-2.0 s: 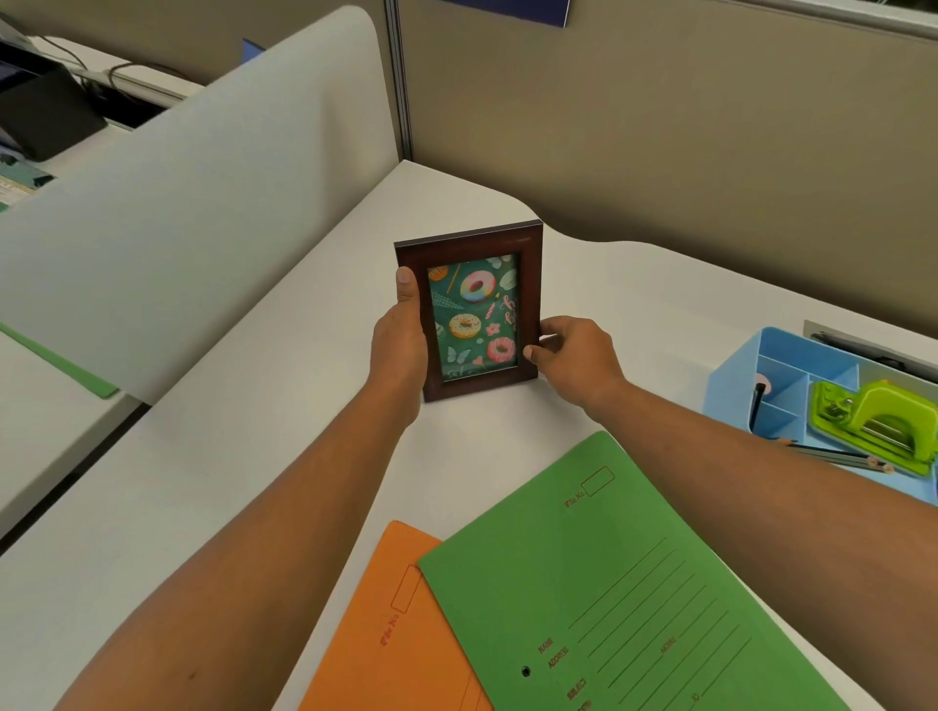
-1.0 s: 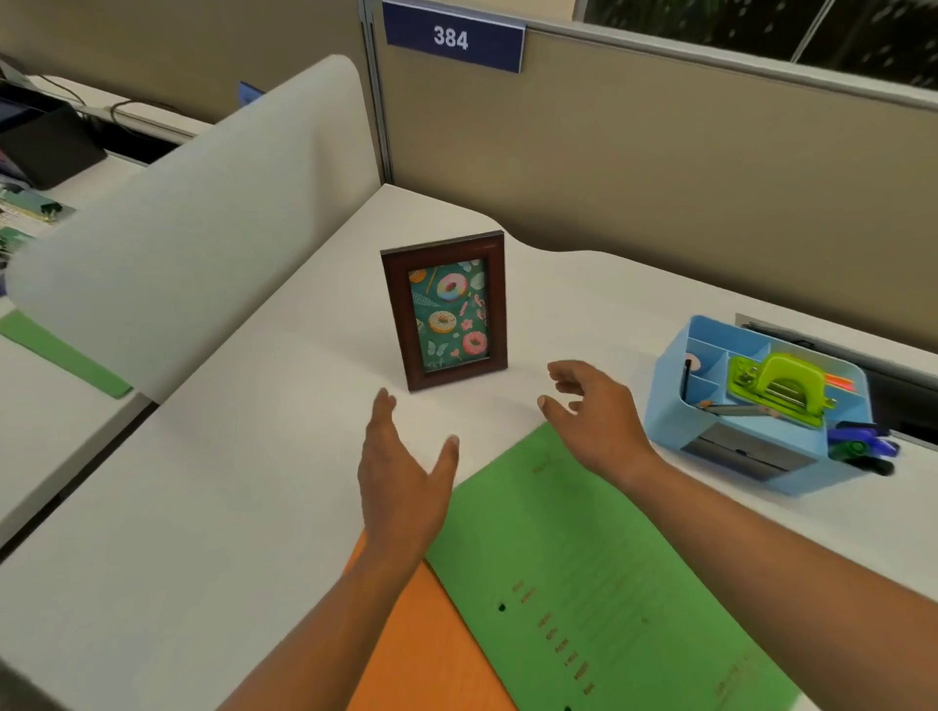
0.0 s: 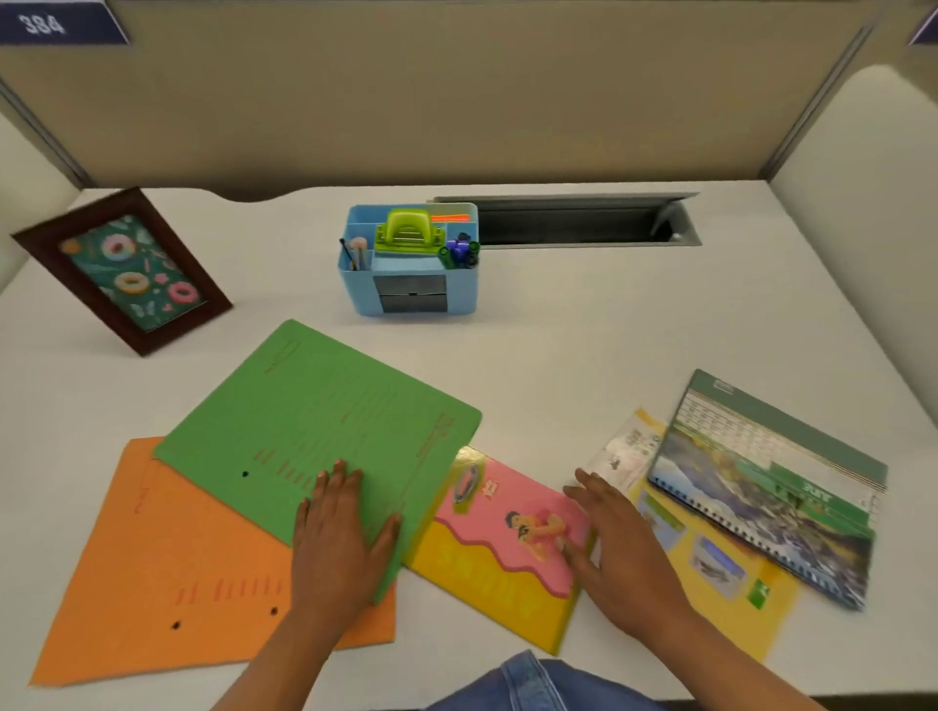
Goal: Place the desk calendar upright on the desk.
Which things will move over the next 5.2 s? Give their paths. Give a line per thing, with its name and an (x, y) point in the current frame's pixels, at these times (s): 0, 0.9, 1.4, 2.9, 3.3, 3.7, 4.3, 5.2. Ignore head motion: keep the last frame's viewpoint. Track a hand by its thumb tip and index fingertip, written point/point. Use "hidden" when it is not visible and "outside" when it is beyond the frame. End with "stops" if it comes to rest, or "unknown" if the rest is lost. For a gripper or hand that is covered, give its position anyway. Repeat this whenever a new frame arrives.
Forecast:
spiral desk calendar: (769, 484) (754, 487) (752, 486) (789, 437) (798, 424) (767, 351) (742, 264) (747, 256)
left hand: (397, 512)/(357, 474) (681, 468)/(646, 442) (698, 469)/(665, 446) (706, 395)/(698, 379) (732, 352)/(731, 326) (705, 274)/(731, 265) (672, 152)/(707, 170) (677, 168)/(690, 196)
right hand: (555, 533)/(561, 485) (864, 554)/(888, 552) (867, 560)/(880, 556) outside outside outside/(932, 344) (912, 243)/(854, 252) (868, 253)/(846, 255)

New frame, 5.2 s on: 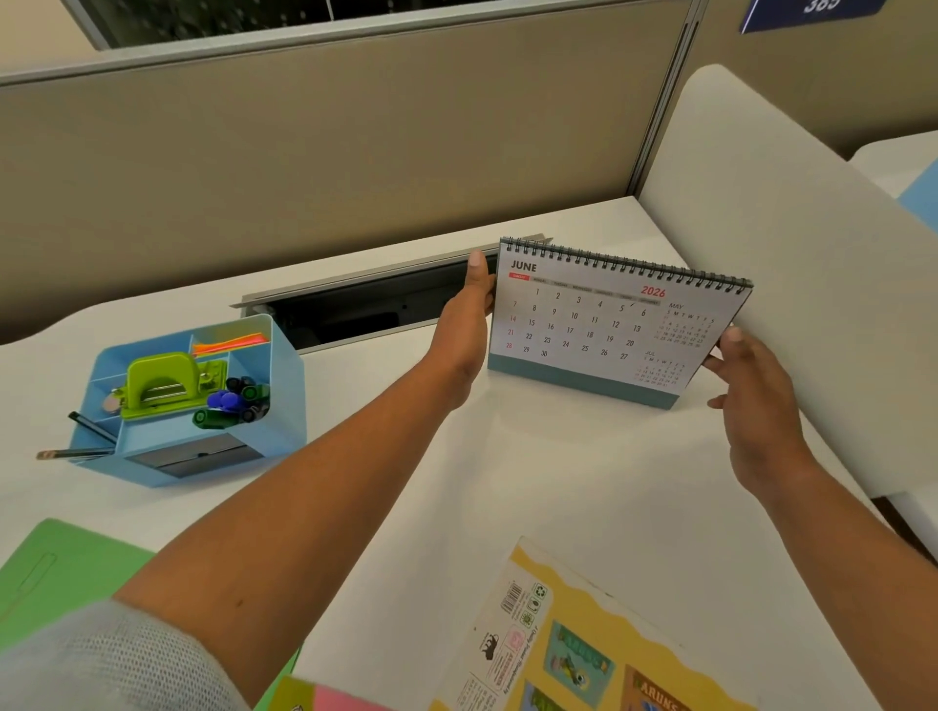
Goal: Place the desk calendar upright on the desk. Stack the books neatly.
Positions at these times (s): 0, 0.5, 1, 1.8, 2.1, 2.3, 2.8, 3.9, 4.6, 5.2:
large yellow notebook: (594, 657) (594, 657) (594, 657) (594, 657) (594, 657) (594, 657) (590, 645) (655, 596) (595, 559) (591, 558)
left hand: (478, 255)/(516, 272) (479, 260)/(511, 276) (484, 261)/(517, 275) (421, 272)/(446, 280) (339, 597)/(369, 551) outside outside (552, 703)/(555, 669) (531, 628)/(538, 622) (527, 606)/(512, 595)
right hand: (732, 325)/(709, 325) (729, 340)/(712, 328) (727, 340)/(709, 329) (745, 361)/(753, 349) (700, 500)/(697, 476) (646, 606)/(634, 576) (655, 677)/(671, 614) (789, 670)/(743, 617) (686, 594)/(673, 561) (669, 578)/(661, 551)

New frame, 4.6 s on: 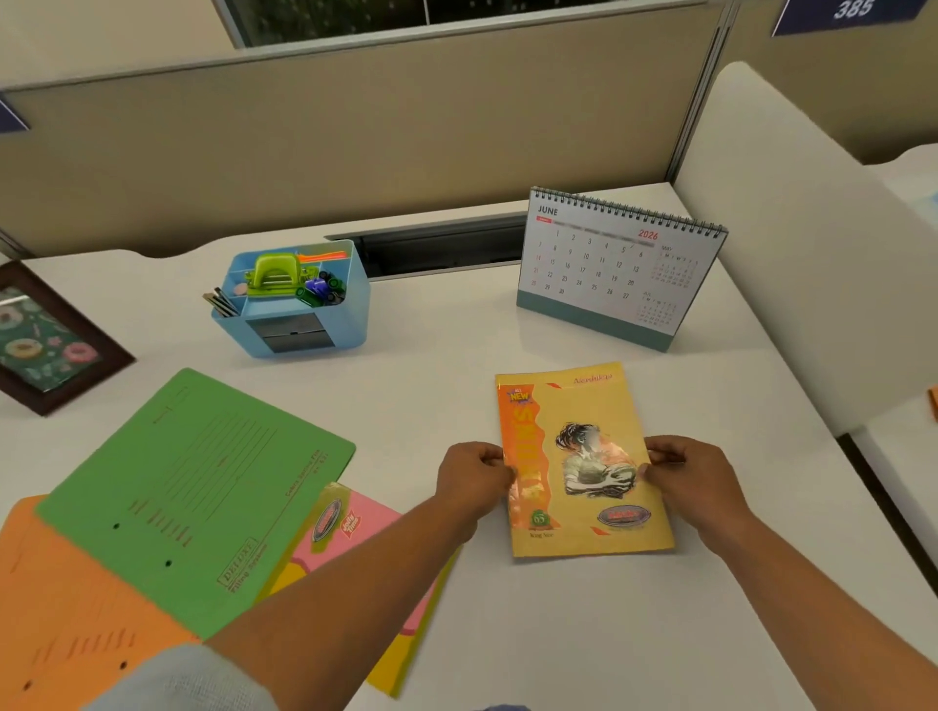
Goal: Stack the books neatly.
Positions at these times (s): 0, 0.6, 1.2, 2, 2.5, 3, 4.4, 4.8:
pink and yellow notebook: (352, 557) (352, 557) (352, 557) (352, 557) (340, 591) (423, 561) (563, 445) (564, 444)
left hand: (512, 474)/(518, 468) (512, 462)/(503, 455) (511, 458)/(500, 455) (300, 598)/(312, 603) (335, 633)/(335, 657) (396, 595)/(409, 606) (553, 524)/(519, 456) (552, 521)/(520, 454)
right hand: (642, 471)/(635, 446) (631, 459)/(628, 440) (633, 465)/(633, 435) (500, 498)/(496, 478) (400, 563)/(416, 534) (494, 520)/(481, 517) (594, 522)/(615, 436) (594, 517)/(619, 433)

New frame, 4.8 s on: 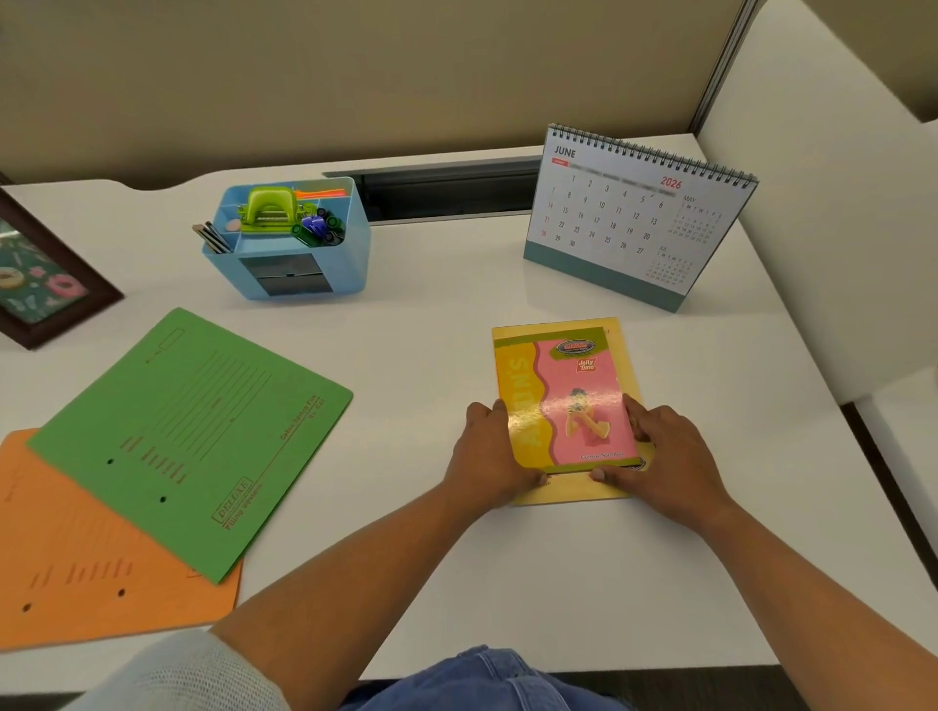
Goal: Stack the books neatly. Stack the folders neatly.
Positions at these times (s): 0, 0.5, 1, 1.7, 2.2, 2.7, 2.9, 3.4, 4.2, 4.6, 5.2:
green file folder: (195, 432) (195, 432) (195, 432) (195, 432) (175, 440) (92, 480) (69, 472) (200, 437) (283, 464) stops
left hand: (549, 475)/(521, 408) (550, 476)/(518, 405) (517, 488)/(481, 439) (227, 544)/(210, 538) (130, 547)/(132, 545) (9, 573)/(32, 576) outside (79, 545)/(121, 530) (171, 544)/(167, 548) (167, 539)/(163, 542) (165, 531)/(159, 532)
right hand: (591, 472)/(622, 392) (590, 471)/(621, 392) (622, 461)/(656, 409) (386, 480)/(382, 475) (282, 425)/(315, 389) (222, 455)/(224, 457) (217, 456)/(206, 459) (305, 476)/(332, 453) (384, 482)/(364, 470) (376, 488)/(380, 479) (372, 477)/(383, 478)

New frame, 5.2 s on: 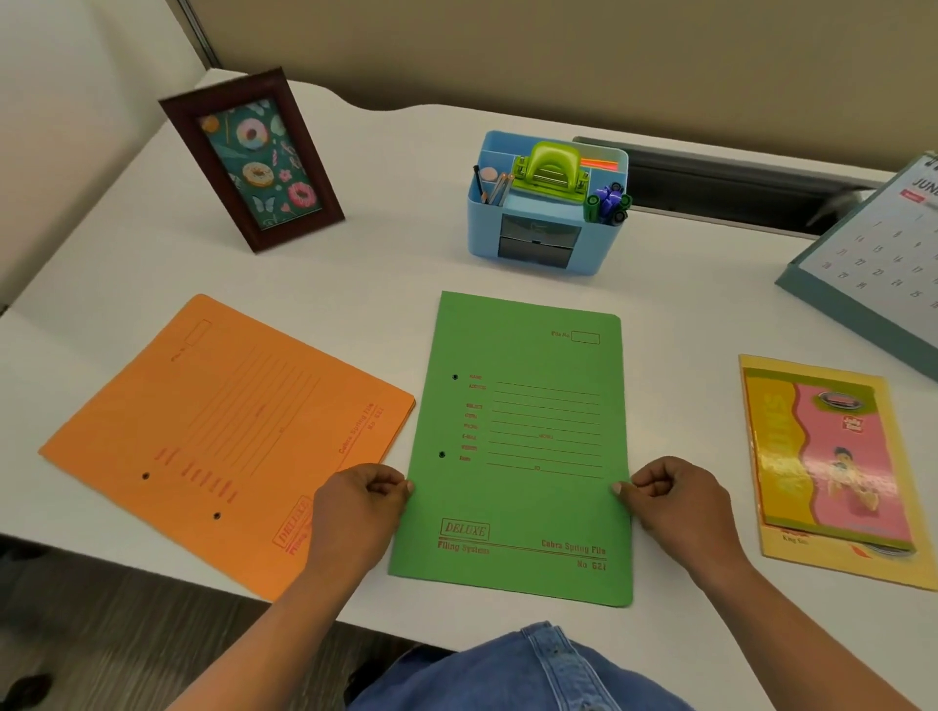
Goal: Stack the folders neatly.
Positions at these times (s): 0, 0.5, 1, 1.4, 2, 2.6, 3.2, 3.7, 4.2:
orange file folder: (232, 437) (232, 437) (219, 452) (168, 427) (524, 425) (526, 447) (525, 445) (525, 441) (543, 450)
left hand: (408, 481)/(407, 482) (221, 524)/(226, 522) (215, 566)/(227, 565) (109, 551)/(133, 520) (434, 504)/(418, 471) (430, 513)/(408, 474) (431, 502)/(413, 461) (429, 496)/(419, 452) (483, 483)/(468, 439)
right hand: (619, 485)/(636, 490) (447, 438)/(445, 426) (364, 424)/(383, 396) (349, 404)/(353, 408) (618, 475)/(613, 466) (615, 510)/(629, 503) (616, 515)/(625, 496) (618, 512)/(630, 491) (661, 497)/(659, 481)

